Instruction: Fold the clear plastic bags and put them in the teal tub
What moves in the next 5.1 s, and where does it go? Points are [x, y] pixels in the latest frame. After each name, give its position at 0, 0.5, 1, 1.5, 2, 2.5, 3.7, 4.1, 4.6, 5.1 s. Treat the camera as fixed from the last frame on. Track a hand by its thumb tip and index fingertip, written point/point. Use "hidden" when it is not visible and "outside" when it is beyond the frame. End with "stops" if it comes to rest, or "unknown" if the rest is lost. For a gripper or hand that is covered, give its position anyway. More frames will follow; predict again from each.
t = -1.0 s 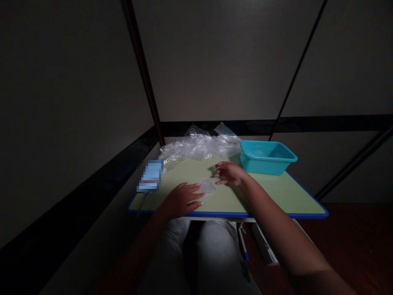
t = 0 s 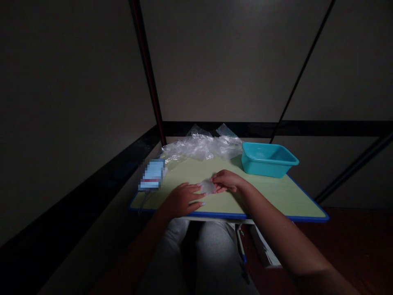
small folded clear plastic bag: [208, 187] [208, 186] [260, 184] [309, 182] [278, 167] [251, 188] [251, 190] [248, 189] [245, 186] hidden
teal plastic tub: [268, 160] [268, 160] [268, 160] [270, 160] [251, 184] [248, 182] [247, 182] [247, 181] [249, 183] [257, 173]
left hand: [201, 205]/[206, 196] [200, 200]/[206, 191] [239, 162]/[241, 152] [254, 166]/[250, 163] [225, 192]/[219, 185] [226, 198]/[218, 191] [224, 198]/[219, 191] [225, 197]/[220, 191] [226, 196]/[221, 190] [225, 181]/[226, 165]
right hand: [210, 181]/[211, 183] [209, 185]/[211, 186] [266, 182]/[270, 189] [320, 181]/[321, 187] [286, 160]/[286, 164] [251, 184]/[252, 184] [254, 180]/[251, 183] [253, 183]/[249, 186] [249, 190]/[248, 191] [259, 180]/[258, 179]

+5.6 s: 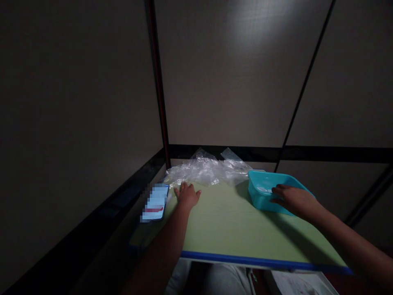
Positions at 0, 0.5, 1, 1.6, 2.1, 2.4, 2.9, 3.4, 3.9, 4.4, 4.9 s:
clear plastic bag: hidden [199, 177] [210, 196] [223, 224] [217, 210] [214, 213] [218, 229] [215, 215] [219, 202] [214, 213] [218, 215]
left hand: [200, 191]/[193, 186] [195, 177]/[200, 182] [202, 183]/[201, 187] [211, 202]/[209, 200] [205, 189]/[209, 196] [201, 183]/[215, 204] [213, 210]/[213, 207] [214, 207]/[214, 202] [205, 194]/[202, 193] [201, 186]/[199, 188] [206, 190]/[202, 191]
right hand: [273, 197]/[273, 195] [227, 196]/[225, 191] [220, 195]/[221, 195] [222, 201]/[216, 202] [227, 195]/[228, 195] [225, 198]/[226, 196] [222, 206]/[222, 203] [225, 195]/[227, 195] [234, 185]/[234, 187] [224, 196]/[228, 197] [226, 194]/[230, 195]

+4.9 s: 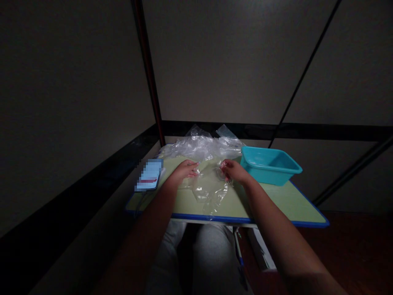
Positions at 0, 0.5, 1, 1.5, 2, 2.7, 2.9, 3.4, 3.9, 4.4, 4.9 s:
clear plastic bag: [210, 185] [220, 184] [210, 181] [211, 195] [210, 196] [207, 196] stops
left hand: [199, 163]/[196, 165] [195, 160]/[209, 169] [197, 172]/[199, 177] [204, 184]/[200, 174] [213, 201]/[211, 184] [204, 177]/[199, 172] [202, 176]/[198, 172] [199, 176]/[196, 172] [196, 174]/[195, 173] [195, 172]/[193, 170] [201, 180]/[198, 181]
right hand: [218, 167]/[222, 168] [233, 165]/[231, 163] [222, 164]/[223, 167] [220, 174]/[222, 178] [211, 178]/[209, 165] unknown

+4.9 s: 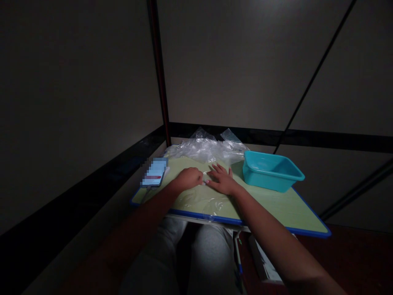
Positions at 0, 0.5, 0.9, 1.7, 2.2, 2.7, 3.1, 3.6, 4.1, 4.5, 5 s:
clear plastic bag: [206, 195] [208, 195] [208, 193] [208, 193] [204, 187] [205, 185] [211, 183] [216, 184] stops
left hand: [203, 181]/[200, 181] [205, 184]/[206, 174] [208, 184]/[207, 172] [208, 188]/[207, 175] [213, 231]/[226, 200] [210, 209]/[221, 200] [208, 187]/[209, 191] [210, 185]/[211, 188] [208, 185]/[210, 186] [227, 217]/[229, 193] [221, 217]/[223, 196]
right hand: [206, 182]/[207, 173] [213, 177]/[211, 168] [211, 178]/[211, 169] [207, 178]/[204, 171] [217, 171]/[215, 163] [219, 169]/[218, 164] [222, 167]/[219, 175] [232, 196]/[231, 184] [236, 192]/[236, 196] [234, 193]/[236, 196] [240, 189]/[242, 191]

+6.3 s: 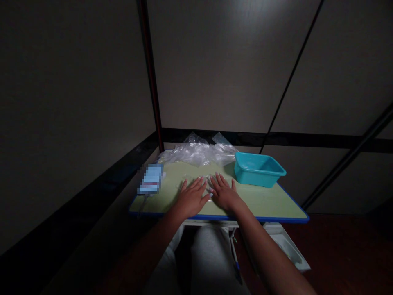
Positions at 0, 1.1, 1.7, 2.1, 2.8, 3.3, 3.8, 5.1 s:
clear plastic bag: [206, 184] [207, 188] [208, 188] [209, 193] [217, 192] [215, 192] [217, 193] [217, 199]
right hand: [211, 190]/[210, 178] [222, 216]/[218, 205] [215, 213]/[212, 200] [223, 216]/[217, 208] [235, 195]/[235, 201] [234, 192]/[231, 191] [234, 200]/[233, 186] [238, 199]/[237, 193]

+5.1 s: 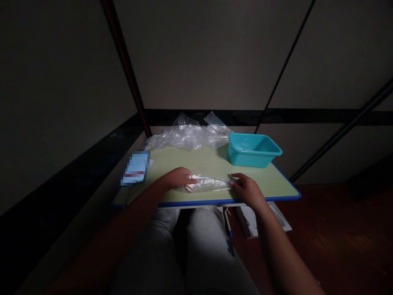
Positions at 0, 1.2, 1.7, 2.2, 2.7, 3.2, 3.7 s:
left hand: [196, 182]/[189, 184] [196, 176]/[192, 181] [200, 176]/[194, 178] [196, 180]/[196, 180] [197, 180]/[195, 181] [196, 178]/[194, 178] [214, 201]/[220, 184]

